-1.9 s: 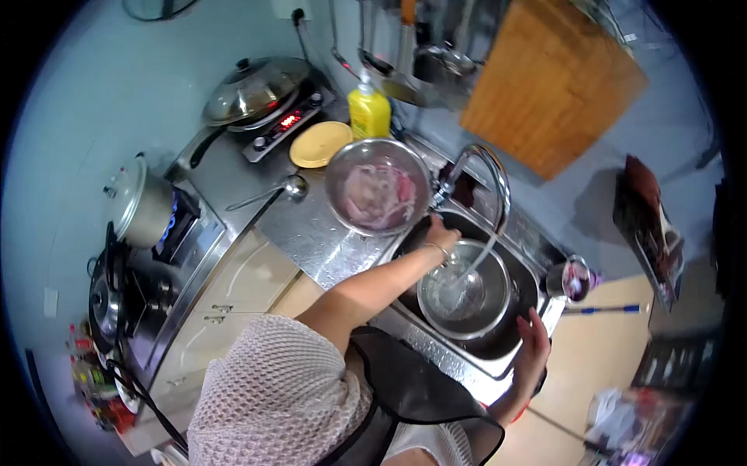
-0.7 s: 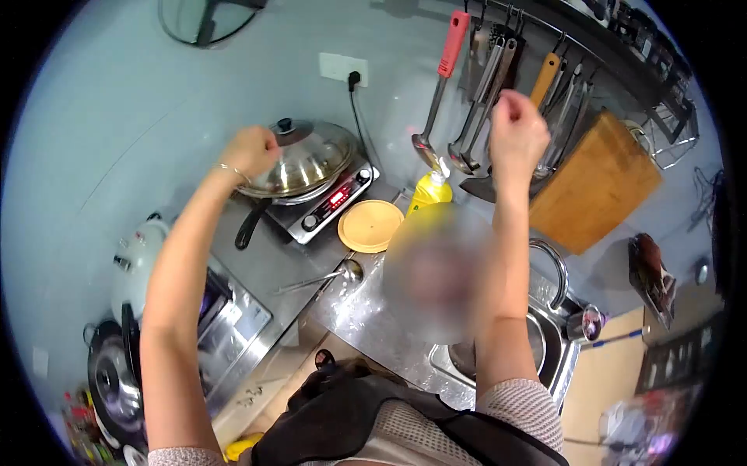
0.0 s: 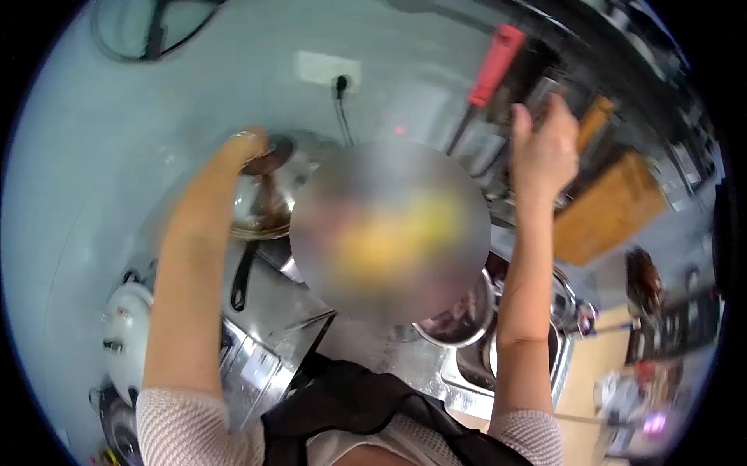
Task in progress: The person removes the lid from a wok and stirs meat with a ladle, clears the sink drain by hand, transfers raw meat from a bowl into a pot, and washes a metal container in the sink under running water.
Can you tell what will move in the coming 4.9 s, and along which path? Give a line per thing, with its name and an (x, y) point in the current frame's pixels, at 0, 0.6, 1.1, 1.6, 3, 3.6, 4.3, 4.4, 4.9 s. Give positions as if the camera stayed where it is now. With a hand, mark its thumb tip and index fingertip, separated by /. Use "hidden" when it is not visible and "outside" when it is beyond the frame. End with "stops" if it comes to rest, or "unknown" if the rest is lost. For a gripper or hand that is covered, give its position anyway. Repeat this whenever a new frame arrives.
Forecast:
domed steel wok lid: (271, 186) (283, 182) (247, 178) (196, 145) (154, 201) (126, 258) (121, 284) (122, 286) (119, 270)
long steel ladle: (514, 140) (519, 158) (541, 159) (343, 169) (286, 173) (289, 212) (281, 197) (283, 181) (282, 186)
meat pieces in red sauce: hidden hidden hidden (262, 214) (269, 204) (282, 177) (272, 177) (269, 179) (267, 188)
left hand: (264, 150)/(259, 147) (263, 147)/(254, 144) (224, 115)/(208, 122) (142, 152)/(147, 173) (147, 236)/(166, 235) (120, 277)/(129, 265) (115, 302)/(123, 294) (117, 300)/(122, 296) (137, 288)/(134, 295)
right hand: (526, 115)/(553, 104) (545, 98)/(565, 97) (592, 67)/(605, 80) (393, 158)/(390, 153) (288, 177)/(283, 170) (320, 234)/(313, 229) (297, 213)/(294, 210) (296, 198)/(291, 194) (287, 184)/(279, 183)

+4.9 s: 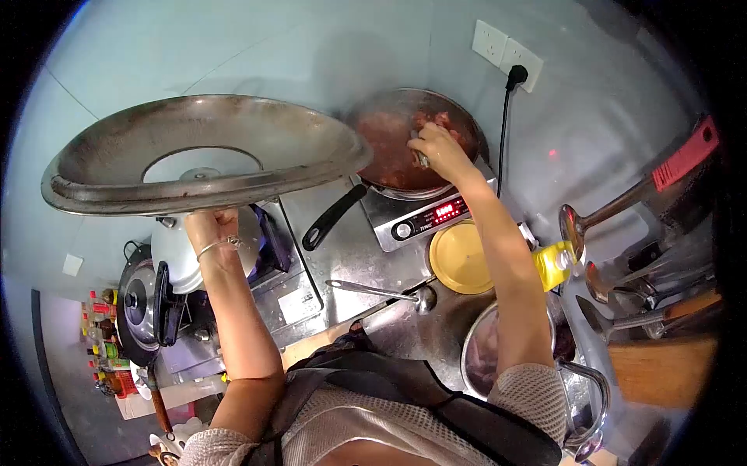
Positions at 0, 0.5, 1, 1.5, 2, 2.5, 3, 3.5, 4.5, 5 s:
domed steel wok lid: (204, 156) (220, 149) (215, 167) (209, 179) (199, 187) (205, 185) (205, 191) (224, 175) (292, 132) (294, 113)
long steel ladle: (417, 149) (461, 156) (444, 161) (420, 197) (449, 147) (456, 169) (451, 166) (496, 180) outside outside
meat pieces in red sauce: (400, 144) (416, 149) (408, 147) (418, 141) (406, 145) (398, 147) stops
left hand: (210, 182)/(204, 189) (220, 176)/(217, 180) (202, 181)/(214, 178) (213, 189)/(210, 184) (204, 196)/(194, 197) (210, 195)/(202, 191) (210, 201)/(204, 199) (227, 189)/(225, 188) (284, 138)/(284, 141) (288, 132)/(288, 136)
right hand: (423, 150)/(415, 145) (467, 188)/(458, 174) (448, 187)/(444, 174) (436, 235)/(424, 220) (452, 182)/(451, 167) (467, 191)/(471, 182) (461, 185)/(465, 176) (521, 199)/(523, 194) unknown

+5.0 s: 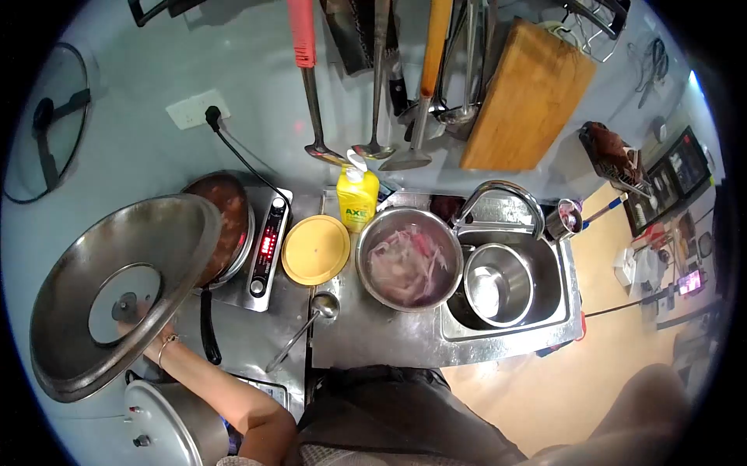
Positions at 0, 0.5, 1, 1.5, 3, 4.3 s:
domed steel wok lid: (123, 294) (121, 274) hidden hidden (209, 229) (204, 234)
long steel ladle: (542, 351) (560, 318) (549, 336) (540, 350) (382, 263) (324, 131)
left hand: (131, 308)/(133, 311) (124, 295)/(134, 299) unknown

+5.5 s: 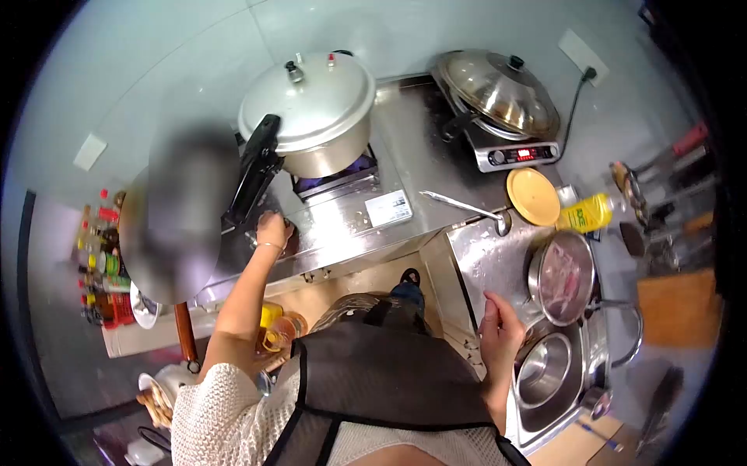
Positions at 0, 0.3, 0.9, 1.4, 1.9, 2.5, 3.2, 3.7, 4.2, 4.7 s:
empty steel basin: (543, 370) (543, 370) (543, 370) (543, 370) (543, 370) (553, 358) (548, 389) (460, 290) (475, 236) (475, 236)
clump of food scraps: hidden hidden hidden hidden (539, 362) hidden hidden (533, 357) (527, 356) (522, 353)
left hand: (290, 226)/(282, 225) (291, 227)/(281, 225) (291, 226)/(277, 222) (294, 229)/(276, 226) (462, 326)/(466, 321) (523, 349)/(517, 346) (531, 377)/(529, 374) (425, 312)/(424, 289) (455, 303)/(446, 295) (523, 358)/(524, 349)
right hand: (491, 302)/(488, 295) (495, 324)/(493, 317) (494, 337)/(495, 330) (498, 356)/(500, 347) (522, 390)/(533, 384) (565, 382)/(569, 382) (566, 423)/(568, 420) (532, 358)/(536, 359) (523, 350)/(522, 352) (511, 356)/(514, 354)

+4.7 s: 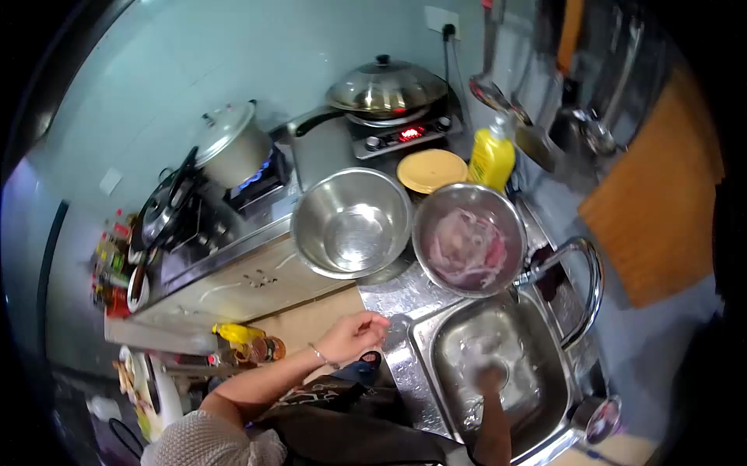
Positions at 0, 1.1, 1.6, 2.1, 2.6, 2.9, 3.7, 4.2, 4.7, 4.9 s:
clump of food scraps: (489, 374) hidden hidden (502, 386) (545, 455) outside hidden hidden hidden hidden
clump of food scraps: hidden hidden hidden (476, 369) (476, 369) (474, 369) (468, 356) (470, 359) (484, 383) (481, 387)
left hand: (380, 331)/(388, 323) (425, 236)/(428, 205) (326, 415)/(336, 403) (422, 406)/(430, 397) (466, 368)/(492, 350) (487, 381)/(507, 373) (481, 374)/(480, 370) (478, 372)/(479, 371) (505, 416)/(509, 416) (499, 421)/(502, 422)
right hand: (474, 377)/(479, 375) (477, 372)/(477, 379) (470, 363)/(470, 368) (507, 382)/(508, 379) (544, 454)/(547, 454) outside (571, 461)/(589, 449) outside (521, 407)/(511, 396) (520, 404)/(509, 403)

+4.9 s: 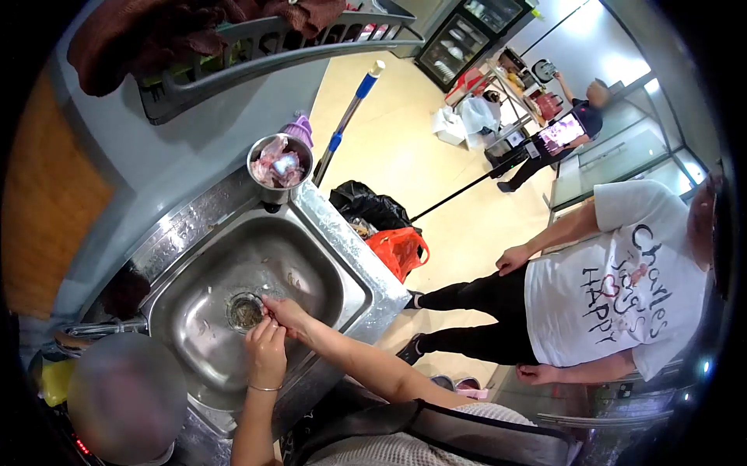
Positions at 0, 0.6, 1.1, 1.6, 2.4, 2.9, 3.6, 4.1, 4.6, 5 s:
left hand: (281, 334)/(283, 327) (220, 344)/(210, 331) (227, 330)/(210, 310) (230, 350)/(233, 352) (231, 348)/(231, 345) (258, 338)/(254, 324) (244, 327)/(244, 322) (261, 306)/(260, 303) (250, 319)/(246, 315) (250, 320)/(245, 321)
right hand: (262, 292)/(263, 309) (381, 199)/(388, 196) (251, 283)/(241, 270) (245, 325)/(245, 317) (244, 328)/(246, 325) (241, 327)/(238, 331) (386, 229)/(393, 222) (366, 254)/(367, 247) (359, 254)/(365, 244) (358, 255)/(364, 246)

